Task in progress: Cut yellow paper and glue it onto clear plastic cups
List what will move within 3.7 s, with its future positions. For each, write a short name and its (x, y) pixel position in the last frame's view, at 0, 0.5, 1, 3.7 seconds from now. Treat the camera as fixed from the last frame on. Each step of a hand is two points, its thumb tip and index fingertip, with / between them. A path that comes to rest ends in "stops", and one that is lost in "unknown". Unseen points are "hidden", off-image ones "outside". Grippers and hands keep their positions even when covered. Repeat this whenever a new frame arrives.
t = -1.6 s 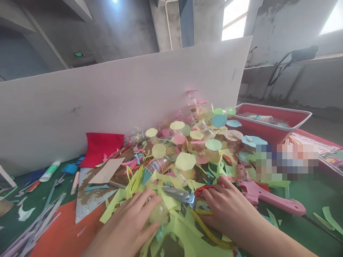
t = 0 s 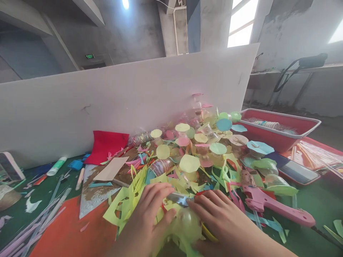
yellowish clear plastic cup: (189, 224) (190, 227) (190, 227) (205, 206)
red-handled scissors: (186, 201) (186, 202) (188, 201) (210, 246)
bunch of yellow paper scraps: (174, 241) (174, 241) (169, 230) (144, 220)
left hand: (171, 207)/(175, 194) (174, 208)/(176, 195) (172, 194)/(175, 182) (194, 222)/(213, 212)
right hand: (194, 244)/(189, 214) (193, 248)/(188, 210) (188, 236)/(194, 220) (296, 228)/(279, 199)

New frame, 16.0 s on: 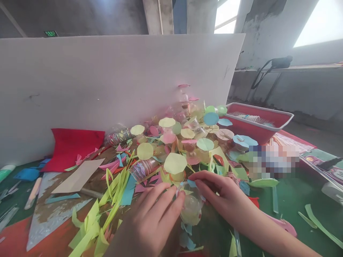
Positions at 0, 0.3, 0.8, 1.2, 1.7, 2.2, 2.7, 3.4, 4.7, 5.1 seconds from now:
left hand: (170, 207)/(183, 197) (169, 209)/(183, 198) (171, 212)/(183, 198) (168, 207)/(182, 199) (171, 213)/(183, 200) (165, 217)/(183, 202) (171, 217)/(184, 202) (172, 217)/(184, 202) (174, 212)/(185, 199) (174, 209)/(184, 198)
right hand: (195, 181)/(189, 185) (195, 182)/(188, 185) (194, 184)/(191, 190) (195, 186)/(192, 192) (195, 190)/(194, 190) (208, 187)/(197, 198) (195, 182)/(196, 196) (206, 170)/(201, 169) (193, 187)/(190, 194) (196, 190)/(187, 187)

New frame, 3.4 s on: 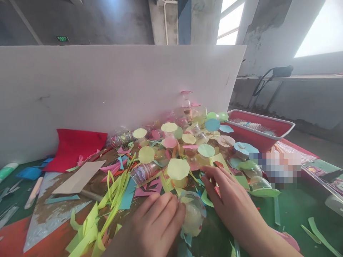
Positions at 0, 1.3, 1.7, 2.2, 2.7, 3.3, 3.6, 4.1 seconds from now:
yellowish clear plastic cup: (193, 221) (192, 222) (191, 222) (190, 224) (190, 224) (190, 226) (191, 228) (189, 226)
left hand: (172, 224)/(184, 208) (174, 218)/(185, 205) (174, 215)/(184, 205) (174, 212)/(185, 205) (173, 215)/(180, 221) (168, 217)/(176, 224) (166, 216)/(178, 221) (170, 214)/(179, 210)
right hand: (207, 177)/(202, 175) (194, 194)/(191, 201) (196, 196)/(188, 193) (194, 205)/(189, 197) (194, 204)/(186, 201) (195, 203)/(183, 201) (195, 202)/(186, 205) (197, 200)/(187, 199)

